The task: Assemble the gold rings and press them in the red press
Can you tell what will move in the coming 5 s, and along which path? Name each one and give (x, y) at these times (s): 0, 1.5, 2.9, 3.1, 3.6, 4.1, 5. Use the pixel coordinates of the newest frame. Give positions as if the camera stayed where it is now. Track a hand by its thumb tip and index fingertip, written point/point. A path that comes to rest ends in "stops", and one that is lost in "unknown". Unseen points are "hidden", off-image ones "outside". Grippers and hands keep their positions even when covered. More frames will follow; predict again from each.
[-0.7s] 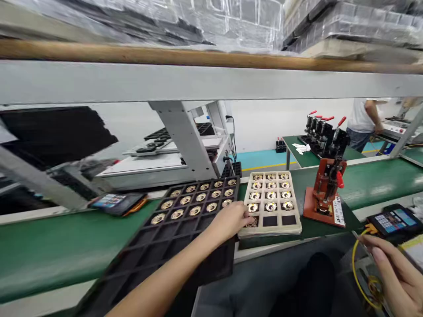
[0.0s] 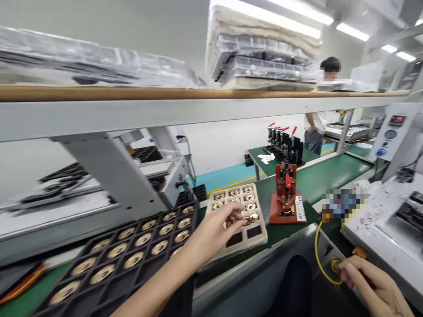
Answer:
gold ring: (252, 217) hidden outside outside outside stops
gold ring: hidden outside outside outside (391, 298) (380, 310) (377, 305)
left hand: (244, 219)/(243, 218) outside outside (416, 256)/outside (383, 301)/(398, 295) (371, 316)/(393, 315) (368, 311)/(387, 313)

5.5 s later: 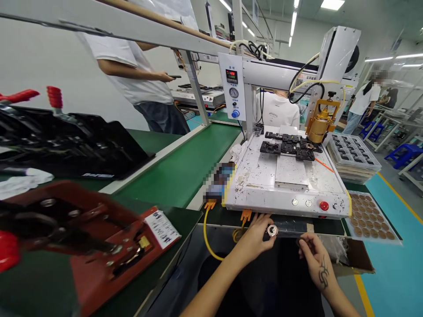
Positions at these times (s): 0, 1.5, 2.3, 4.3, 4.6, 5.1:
gold ring: (272, 231) (275, 252) (274, 252) (212, 218) (182, 220) (168, 224)
gold ring: (129, 258) (129, 258) (129, 258) (129, 258) (126, 261) (111, 270)
brown round disc: (301, 240) (272, 252) (270, 250) hidden hidden hidden
red-handled press lever: (7, 251) (7, 251) (7, 251) outside outside outside
left hand: (271, 237)/(275, 230) (269, 252)/(275, 237) (270, 257)/(273, 243) outside (113, 272)/(116, 274) (111, 280)/(101, 282)
right hand: (301, 241)/(299, 241) (276, 247)/(280, 257) (276, 253)/(281, 261) (193, 247)/(187, 230) (168, 241)/(156, 233) (142, 250)/(143, 243)

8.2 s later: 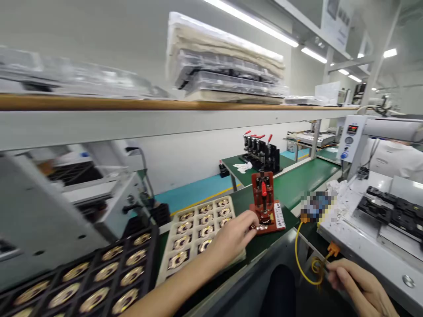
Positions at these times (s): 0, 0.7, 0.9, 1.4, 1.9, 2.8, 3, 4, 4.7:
gold ring: hidden outside outside outside outside (408, 216) (402, 228) (347, 289) (341, 286)
gold ring: (253, 226) (414, 264) outside outside outside outside outside outside outside
left hand: (253, 227)/(257, 230) (399, 269)/(413, 247) outside outside outside (395, 223)/(403, 219) (388, 234)/(397, 224) (343, 299)/(350, 287) (336, 299)/(342, 289)
right hand: (335, 271)/(327, 273) (395, 274)/(395, 255) outside outside outside outside outside (361, 277)/(351, 269) (351, 306)/(339, 297)

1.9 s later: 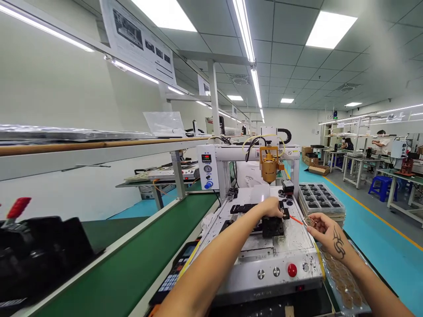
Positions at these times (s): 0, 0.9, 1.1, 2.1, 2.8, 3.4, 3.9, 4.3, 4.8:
gold ring: (280, 210) (224, 245) (224, 260) outside outside outside outside outside outside
gold ring: (310, 222) (279, 212) (280, 213) (275, 204) stops
left hand: (286, 211)/(284, 207) (225, 255)/(230, 245) (222, 272)/(229, 253) outside outside outside outside outside outside
right hand: (307, 226)/(307, 220) (277, 215)/(277, 212) (275, 212)/(277, 211) outside outside outside outside outside outside

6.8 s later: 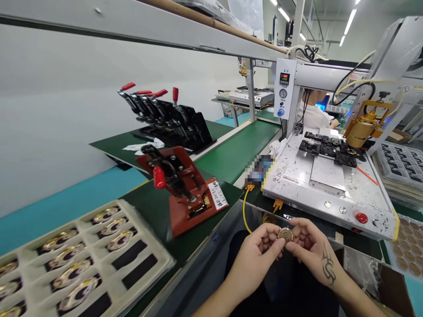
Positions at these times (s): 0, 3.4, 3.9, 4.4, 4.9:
gold ring: (286, 237) (194, 214) stops
gold ring: (79, 295) (79, 295) (67, 307) (123, 259) (291, 219)

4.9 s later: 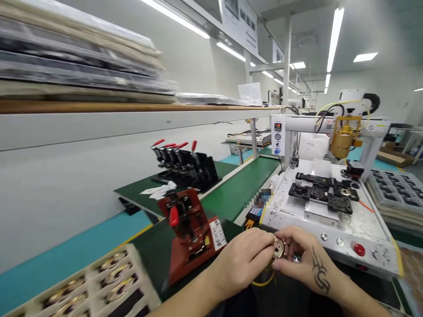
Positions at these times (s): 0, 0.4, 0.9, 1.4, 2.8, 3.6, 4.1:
gold ring: (346, 193) (346, 193) (341, 188) (346, 181) (311, 263) (323, 282) (324, 293)
gold ring: (279, 248) (359, 224) outside (385, 201) (344, 181) stops
left hand: (272, 254)/(275, 260) (327, 211)/(327, 194) (344, 190)/(339, 186) (352, 183)/(348, 180) (307, 268)/(314, 257) (322, 295)/(329, 282) (322, 306)/(332, 290)
right hand: (271, 267)/(271, 246) (350, 233)/(350, 222) outside/(419, 236) (370, 205)/(371, 202) (382, 237)/(381, 235) (339, 274)/(328, 267) (335, 283)/(327, 270)

